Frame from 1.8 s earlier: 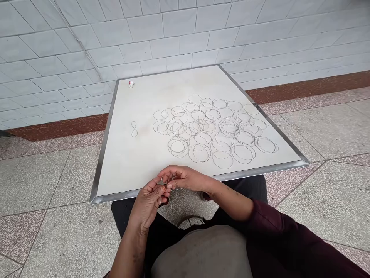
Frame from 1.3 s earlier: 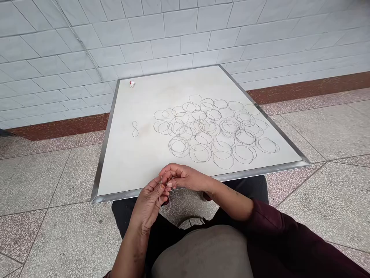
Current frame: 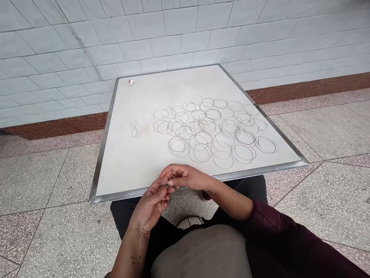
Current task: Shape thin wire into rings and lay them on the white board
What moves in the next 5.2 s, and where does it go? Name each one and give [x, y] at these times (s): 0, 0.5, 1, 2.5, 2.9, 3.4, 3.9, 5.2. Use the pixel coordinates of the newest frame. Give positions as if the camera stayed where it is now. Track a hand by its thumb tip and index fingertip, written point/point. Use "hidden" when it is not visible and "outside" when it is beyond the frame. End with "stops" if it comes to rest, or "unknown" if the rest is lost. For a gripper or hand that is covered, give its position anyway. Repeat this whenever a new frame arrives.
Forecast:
thin wire loop: [165, 190] [165, 190] [166, 190] [165, 190] [164, 189] [166, 186] [163, 183] [163, 181]
left hand: [167, 188]/[167, 178] [169, 188]/[170, 180] [171, 191]/[170, 180] [169, 189]/[168, 182] [166, 188]/[166, 181] [169, 188]/[163, 174] [163, 184]/[152, 172] [164, 184]/[153, 170]
right hand: [168, 185]/[160, 179] [168, 182]/[164, 183] [169, 185]/[162, 184] [166, 186]/[157, 184] [166, 189]/[157, 178] [166, 182]/[163, 171] [166, 179]/[168, 167] [165, 177]/[166, 170]

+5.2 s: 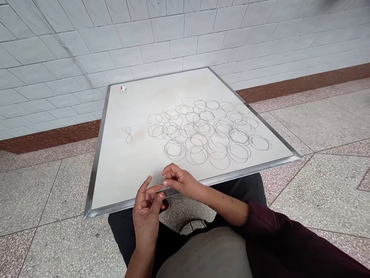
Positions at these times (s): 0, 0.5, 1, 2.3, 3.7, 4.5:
thin wire loop: [161, 188] [161, 189] [161, 191] [162, 191] [164, 191] [166, 195]
left hand: [163, 192]/[150, 177] [163, 190]/[154, 178] [160, 189]/[156, 182] [160, 190]/[154, 183] [162, 191]/[163, 184] [164, 193]/[169, 192]
right hand: [163, 184]/[163, 177] [164, 184]/[164, 179] [164, 183]/[164, 177] [163, 184]/[164, 183] [165, 187]/[166, 185] [166, 187]/[166, 187]

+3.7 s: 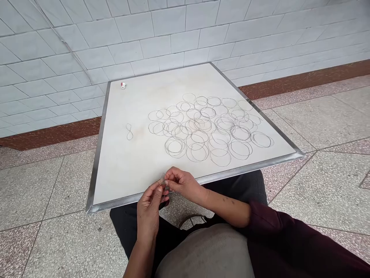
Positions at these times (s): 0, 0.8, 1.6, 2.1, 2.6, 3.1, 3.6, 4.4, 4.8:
left hand: [162, 187]/[163, 180] [164, 189]/[169, 188] [169, 191]/[168, 184] [166, 189]/[160, 182] [161, 188]/[153, 180] [159, 190]/[152, 181] [159, 191]/[153, 182] [163, 194]/[159, 184] [163, 194]/[157, 183]
right hand: [165, 183]/[166, 182] [166, 184]/[166, 183] [166, 184]/[167, 183] [163, 182]/[167, 180] [161, 183]/[164, 183] [163, 190]/[157, 184] [163, 192]/[158, 189] [165, 189]/[164, 192] [164, 194]/[154, 189]

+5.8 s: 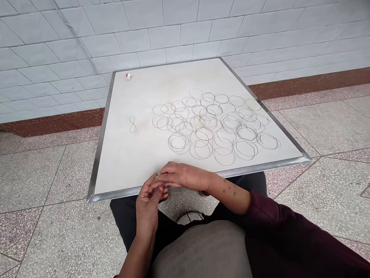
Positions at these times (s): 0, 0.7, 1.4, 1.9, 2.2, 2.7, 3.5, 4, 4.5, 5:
thin wire loop: [162, 185] [160, 186] [159, 185] [163, 187] [166, 189] [168, 191] [167, 193] [169, 193] [168, 191] [165, 190]
left hand: [161, 186]/[155, 175] [161, 185]/[152, 174] [160, 185]/[154, 178] [157, 184]/[157, 180] [165, 187]/[162, 183] [165, 186]/[163, 184] [166, 184]/[159, 179] [169, 186]/[164, 180] [164, 187]/[163, 182] [164, 187]/[164, 182]
right hand: [164, 187]/[157, 184] [162, 187]/[155, 184] [162, 183]/[160, 185] [166, 182]/[164, 187] [167, 184]/[165, 186] [171, 184]/[168, 181] [168, 183]/[162, 176] [169, 184]/[161, 174] [168, 182]/[163, 177] [167, 184]/[164, 181]

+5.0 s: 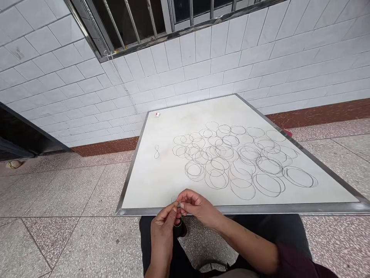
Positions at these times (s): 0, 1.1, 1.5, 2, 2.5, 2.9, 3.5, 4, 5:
thin wire loop: [177, 209] [182, 211] [183, 211] [185, 209] [184, 207] [184, 206] [184, 205] [187, 204] [185, 211]
left hand: [177, 206]/[178, 203] [182, 208]/[174, 194] [180, 209]/[175, 196] [184, 212]/[177, 197] [183, 213]/[179, 199] [181, 212]/[178, 200] [181, 209]/[178, 201] [184, 206]/[180, 197] [183, 204]/[181, 196]
right hand: [179, 203]/[177, 201] [184, 209]/[178, 203] [186, 209]/[182, 203] [187, 209]/[181, 198] [186, 208]/[181, 197] [185, 207]/[181, 197] [186, 209]/[182, 198] [188, 208]/[183, 197] [189, 207]/[181, 199]

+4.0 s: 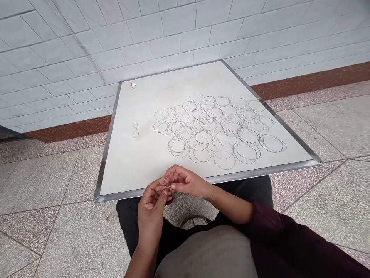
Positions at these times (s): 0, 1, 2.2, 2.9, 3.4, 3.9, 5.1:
thin wire loop: [170, 185] [169, 193] [161, 192] [159, 192] [162, 191] stops
left hand: [167, 188]/[163, 179] [166, 187]/[164, 178] [156, 186]/[147, 176] [159, 189]/[155, 181] [161, 189]/[157, 180] [163, 188]/[159, 180] [164, 186]/[160, 180]
right hand: [171, 190]/[166, 179] [173, 189]/[163, 181] [165, 190]/[160, 187] [161, 201]/[157, 189] [167, 196]/[159, 189] [167, 198]/[160, 189] [168, 196]/[165, 192]

